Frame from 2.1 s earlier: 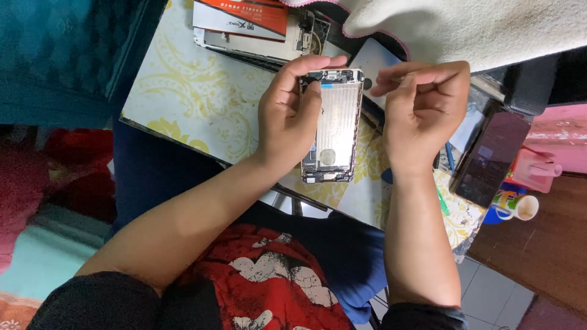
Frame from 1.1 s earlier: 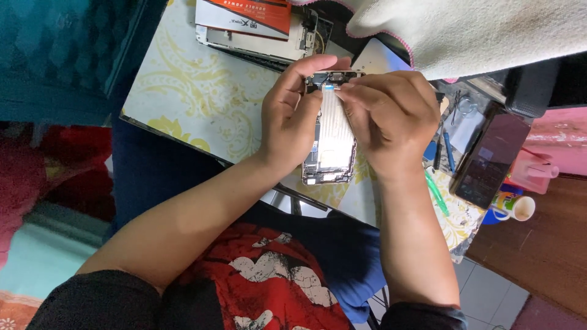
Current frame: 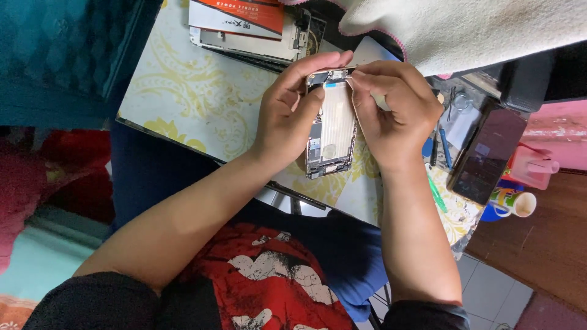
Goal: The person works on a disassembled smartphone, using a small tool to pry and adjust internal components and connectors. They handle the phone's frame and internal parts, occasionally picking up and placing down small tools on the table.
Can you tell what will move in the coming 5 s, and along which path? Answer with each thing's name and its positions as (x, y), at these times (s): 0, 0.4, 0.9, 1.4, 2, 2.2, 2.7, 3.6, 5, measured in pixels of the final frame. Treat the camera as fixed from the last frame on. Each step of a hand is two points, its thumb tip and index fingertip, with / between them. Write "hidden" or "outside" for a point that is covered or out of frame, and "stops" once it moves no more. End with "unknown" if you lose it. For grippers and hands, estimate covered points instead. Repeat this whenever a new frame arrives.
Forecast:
tiny metal bracket: (347, 78) (345, 81) (347, 83) (336, 82) (331, 81) (335, 84) (335, 83) (333, 80) (327, 85)
left hand: (326, 89)/(337, 58) (314, 88)/(334, 49) (330, 94)/(342, 52) (321, 85)/(336, 47) (332, 88)/(336, 45) (331, 90)/(337, 47) (332, 87)/(337, 46) (330, 85)/(338, 47) (322, 82)/(330, 51)
right hand: (359, 81)/(355, 79) (354, 82)/(353, 84) (357, 82)/(355, 84) (338, 82)/(340, 86) (341, 85)/(336, 84) (346, 83)/(341, 86) (343, 85)/(342, 83) (343, 83)/(343, 83) (332, 94)/(337, 89)

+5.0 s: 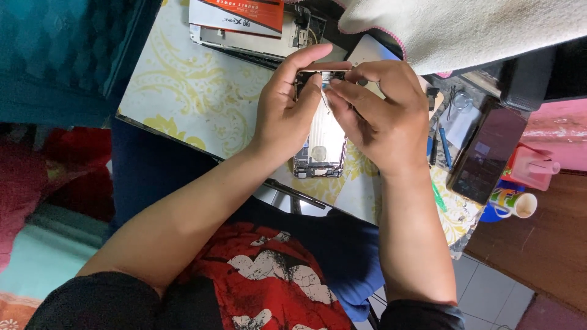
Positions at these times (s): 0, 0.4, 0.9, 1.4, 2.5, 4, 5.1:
opened smartphone frame: (321, 124) (322, 123) (322, 124) (328, 124) (328, 124) (345, 73) (333, 110)
tiny metal bracket: (326, 82) (326, 79) (328, 80) (329, 78) (328, 79) (343, 69) (346, 68)
left hand: (321, 79)/(329, 48) (322, 76)/(331, 50) (318, 77)/(334, 50) (320, 85)/(334, 49) (320, 84)/(335, 50) (318, 94)/(344, 48) (309, 73)/(327, 42)
right hand: (330, 91)/(335, 86) (333, 86)/(337, 80) (336, 81)/(338, 80) (332, 81)/(341, 76) (331, 82)/(340, 73) (334, 81)/(350, 73) (337, 71)/(372, 40)

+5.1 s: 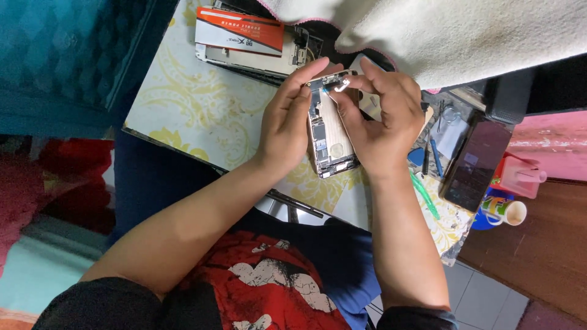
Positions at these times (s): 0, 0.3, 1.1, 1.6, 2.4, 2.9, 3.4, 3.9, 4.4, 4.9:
opened smartphone frame: (331, 124) (333, 126) (330, 128) (330, 128) (330, 128) (325, 125) (320, 127) (315, 131) stops
tiny metal bracket: (342, 85) (349, 87) (381, 70) (380, 71) (375, 74) hidden hidden hidden hidden (336, 77)
left hand: (308, 90)/(325, 62) (307, 90)/(324, 61) (304, 87)/(321, 59) (305, 87)/(322, 59) (306, 88)/(323, 59) (299, 87)/(315, 58) (291, 83)/(309, 56) (286, 87)/(303, 61) (286, 90)/(305, 65) (287, 87)/(309, 65)
right hand: (334, 88)/(366, 61) (343, 89)/(353, 80) (385, 75)/(387, 66) (383, 77)/(386, 64) (378, 79)/(385, 69) (397, 78)/(407, 73) (382, 131)/(393, 118) (395, 102)/(401, 97) (393, 90)/(395, 92) (350, 71)/(348, 71)

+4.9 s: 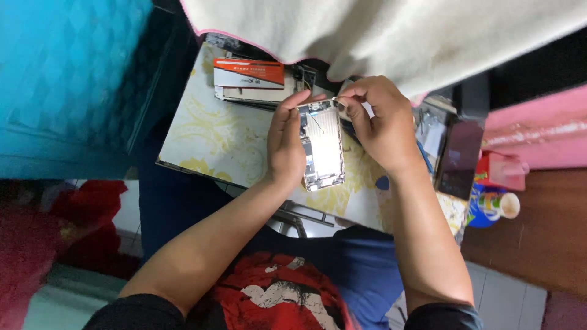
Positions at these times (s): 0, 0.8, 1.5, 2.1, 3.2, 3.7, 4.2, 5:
opened smartphone frame: (321, 144) (330, 136) (329, 140) (329, 141) (321, 131) (304, 122) (308, 104) (303, 103)
tiny metal bracket: (336, 100) (333, 101) (330, 104) (331, 105) (325, 108) (310, 123) (314, 116) (320, 111)
left hand: (296, 112)/(313, 94) (317, 106)/(326, 100) (323, 109)/(328, 100) (323, 108)/(327, 103) (299, 115)/(301, 83) (284, 127)/(265, 83) (294, 120)/(254, 62) (302, 119)/(253, 73)
right hand: (345, 94)/(344, 94) (342, 100)/(351, 96) (332, 106)/(347, 85) (332, 102)/(338, 97) (330, 104)/(330, 104) (318, 124)/(317, 124) (318, 124)/(322, 121) (325, 110)/(322, 108)

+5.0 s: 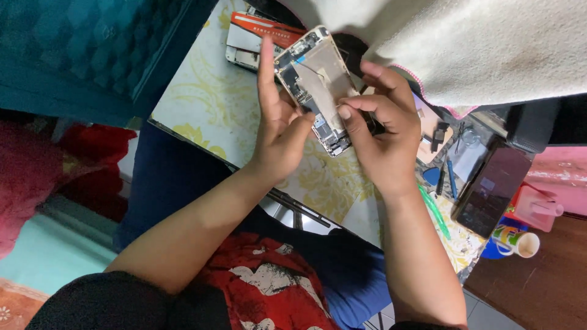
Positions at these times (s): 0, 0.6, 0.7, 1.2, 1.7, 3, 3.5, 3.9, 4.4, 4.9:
opened smartphone frame: (320, 90) (329, 114) (330, 113) (323, 109) (326, 109) (329, 89) (332, 89) (329, 88) (322, 91) (321, 91)
tiny metal bracket: (338, 105) (347, 106) (347, 106) (340, 100) (345, 106) (329, 105) (325, 106) (328, 104) (333, 110) (339, 110)
left hand: (315, 109)/(268, 40) (340, 115)/(338, 107) (338, 115)/(336, 109) (331, 110)/(332, 102) (333, 113)/(335, 104) (321, 119)/(296, 50) (324, 119)/(301, 51) (321, 117)/(296, 49) (326, 112)/(306, 54) (318, 109)/(299, 56)
right hand: (345, 104)/(342, 101) (359, 105)/(353, 100) (357, 104)/(354, 100) (351, 106)/(350, 97) (352, 107)/(350, 100) (335, 109)/(332, 106) (335, 109)/(330, 109) (334, 109)/(332, 106) (339, 111)/(346, 113) (349, 107)/(341, 97)

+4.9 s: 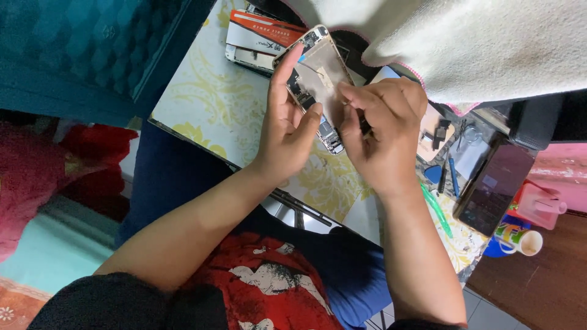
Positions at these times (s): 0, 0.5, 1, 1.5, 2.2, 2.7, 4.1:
opened smartphone frame: (320, 88) (319, 89) (316, 87) (328, 94) (335, 97) (336, 96) (331, 126)
tiny metal bracket: (338, 107) (345, 107) (340, 107) (331, 110) (326, 111) (327, 107) hidden
left hand: (318, 106)/(298, 52) (313, 99)/(291, 47) (308, 115)/(268, 38) (324, 113)/(281, 41) (323, 109)/(293, 43) (322, 105)/(292, 44) (332, 116)/(321, 44)
right hand: (348, 103)/(340, 93) (352, 108)/(349, 113) (345, 105)/(346, 108) (340, 111)/(336, 105) (338, 109)/(331, 113) (333, 106)/(333, 106) (415, 122)/(420, 117)

